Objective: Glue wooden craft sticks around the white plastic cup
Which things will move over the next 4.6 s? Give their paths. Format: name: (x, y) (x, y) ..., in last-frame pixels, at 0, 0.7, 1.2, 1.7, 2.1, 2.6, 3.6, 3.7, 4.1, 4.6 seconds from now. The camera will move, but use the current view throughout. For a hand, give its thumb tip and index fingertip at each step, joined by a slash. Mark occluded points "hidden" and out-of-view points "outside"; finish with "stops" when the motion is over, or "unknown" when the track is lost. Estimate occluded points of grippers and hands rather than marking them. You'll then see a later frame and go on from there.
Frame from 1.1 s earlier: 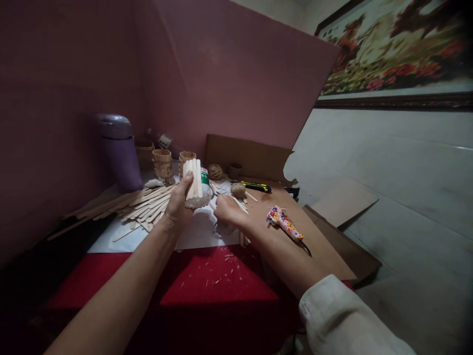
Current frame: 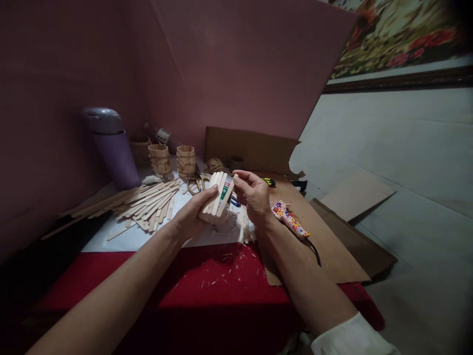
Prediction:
white plastic cup covered with craft sticks: (218, 198) (223, 201) (222, 200) (203, 188) (203, 188) (204, 186) (202, 193) (202, 192) (205, 196) (206, 195)
short wooden craft stick: (225, 199) (228, 200) (227, 198) (209, 184) (209, 184) (212, 183) (211, 193) stops
left hand: (220, 187)/(226, 189) (231, 195)/(229, 192) (228, 197)/(226, 192) (212, 184)/(212, 181) (213, 183)/(212, 181) (215, 184)/(209, 177) (213, 201)/(199, 181) (215, 201)/(200, 180) (216, 206)/(208, 185) (214, 208)/(210, 186)
right hand: (233, 177)/(234, 173) (232, 178)/(233, 176) (232, 177)/(231, 175) (221, 196)/(210, 193) (219, 199)/(208, 193) (223, 196)/(210, 186) (230, 192)/(220, 188) (229, 193)/(219, 188) (226, 197)/(213, 180) (225, 199)/(208, 185)

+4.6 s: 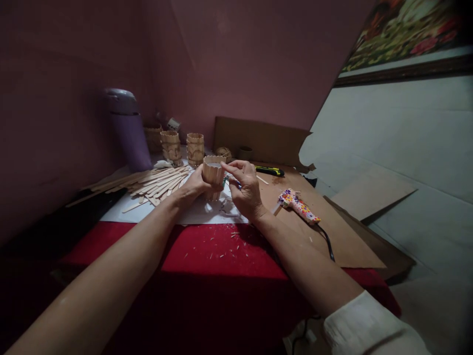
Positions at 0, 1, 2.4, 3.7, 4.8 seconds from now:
short wooden craft stick: (222, 176) (222, 175) (215, 170) stops
left hand: (222, 188)/(218, 168) (222, 188)/(219, 171) (221, 165)/(222, 165) (220, 165)/(219, 165) (220, 158)/(221, 164)
right hand: (233, 180)/(217, 164) (235, 180)/(218, 164) (213, 186)/(212, 170) (213, 188)/(212, 172) (220, 180)/(215, 167)

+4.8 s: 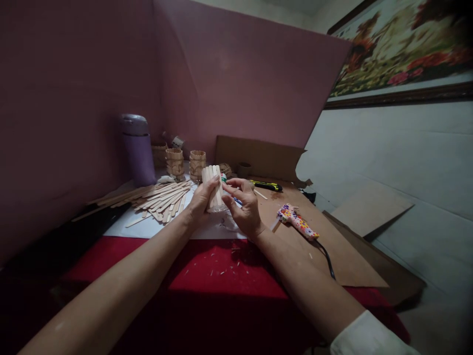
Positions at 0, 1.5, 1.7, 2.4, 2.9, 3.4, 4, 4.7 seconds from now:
short wooden craft stick: (220, 184) (205, 182) hidden hidden hidden hidden hidden hidden
left hand: (223, 175)/(223, 181) (206, 171)/(216, 174) (211, 172)/(216, 176) (205, 169)/(214, 172) (207, 169)/(213, 172) (222, 194)/(206, 180) (219, 196)/(209, 181) (223, 194)/(209, 173)
right hand: (222, 196)/(218, 184) (218, 198)/(220, 181) (217, 199)/(220, 179) (223, 195)/(219, 187) (223, 193)/(218, 186) (240, 181)/(231, 183) (240, 181)/(232, 185) (251, 175)/(245, 180)

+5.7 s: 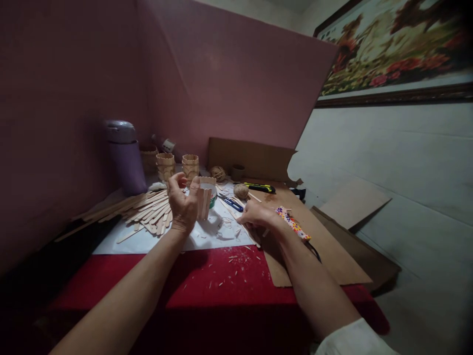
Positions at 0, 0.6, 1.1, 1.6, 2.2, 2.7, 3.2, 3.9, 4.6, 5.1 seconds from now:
white plastic cup covered with craft sticks: (205, 197) (205, 195) (211, 192) (216, 196) (227, 201) stops
floral hot glue gun: (292, 223) (292, 223) (287, 220) (313, 197) (256, 221) (255, 222) (256, 219) (257, 218) stops
left hand: (197, 177)/(185, 175) (217, 203)/(202, 188) (213, 177)/(212, 182) (213, 182)/(218, 186) (229, 192)/(235, 199) (227, 193)/(229, 201) (228, 194)/(228, 202) (229, 194)/(230, 200) stops
right hand: (242, 223)/(247, 224) (248, 193)/(251, 201) (283, 229)/(283, 221) (303, 210)/(303, 213) (252, 238)/(269, 257) (248, 235)/(267, 253) (247, 233)/(269, 250) (250, 230)/(260, 255) (250, 230)/(259, 254) (252, 228)/(260, 251)

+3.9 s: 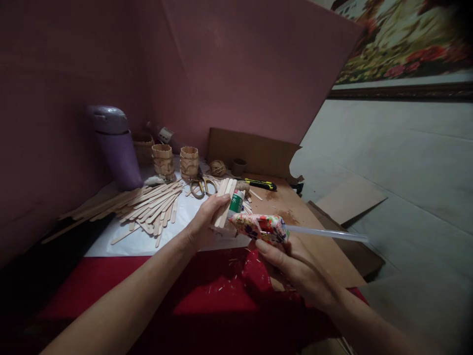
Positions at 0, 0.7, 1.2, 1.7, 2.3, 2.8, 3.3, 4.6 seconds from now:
white plastic cup covered with craft sticks: (230, 205) (231, 205) (231, 207) (232, 208) (233, 210) (233, 210) (234, 212) (237, 213)
floral hot glue gun: (264, 229) (264, 228) (266, 226) (270, 223) (274, 220) (276, 218) (279, 215) (284, 212)
left hand: (232, 197)/(232, 202) (235, 197)/(234, 201) (236, 197)/(233, 200) (237, 197)/(237, 199) (238, 198)/(239, 202) (240, 200)/(240, 203) (240, 200)/(243, 203) (242, 201)/(246, 202)
right hand: (255, 241)/(263, 265) (255, 241)/(263, 264) (257, 238)/(263, 261) (259, 234)/(274, 259) (264, 230)/(270, 255) (265, 227)/(275, 252) (267, 224)/(269, 245) (271, 219)/(270, 241)

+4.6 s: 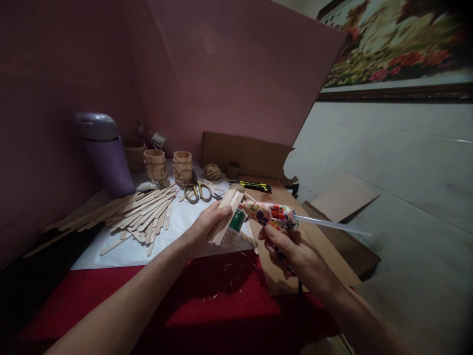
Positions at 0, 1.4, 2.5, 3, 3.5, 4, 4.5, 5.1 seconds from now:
white plastic cup covered with craft sticks: (230, 218) (209, 199) (213, 204) (220, 212) (221, 212) (223, 212) (223, 212) (210, 202)
floral hot glue gun: (274, 217) (286, 218) (286, 225) stops
short wooden craft stick: hidden hidden (238, 198) (230, 213) (228, 213) (228, 214) (230, 214) (216, 200)
left hand: (234, 206)/(239, 206) (206, 186)/(212, 187) (212, 191)/(221, 194) (224, 198)/(230, 205) (227, 199)/(227, 201) (230, 200)/(229, 201) (237, 207)/(229, 202) (219, 197)/(215, 196)
right hand: (264, 223)/(264, 245) (282, 219)/(284, 215) (238, 183)/(240, 176) (235, 187)/(236, 186) (233, 187)/(235, 187) (233, 187)/(234, 187) (232, 188)/(233, 188) (229, 203)/(221, 203)

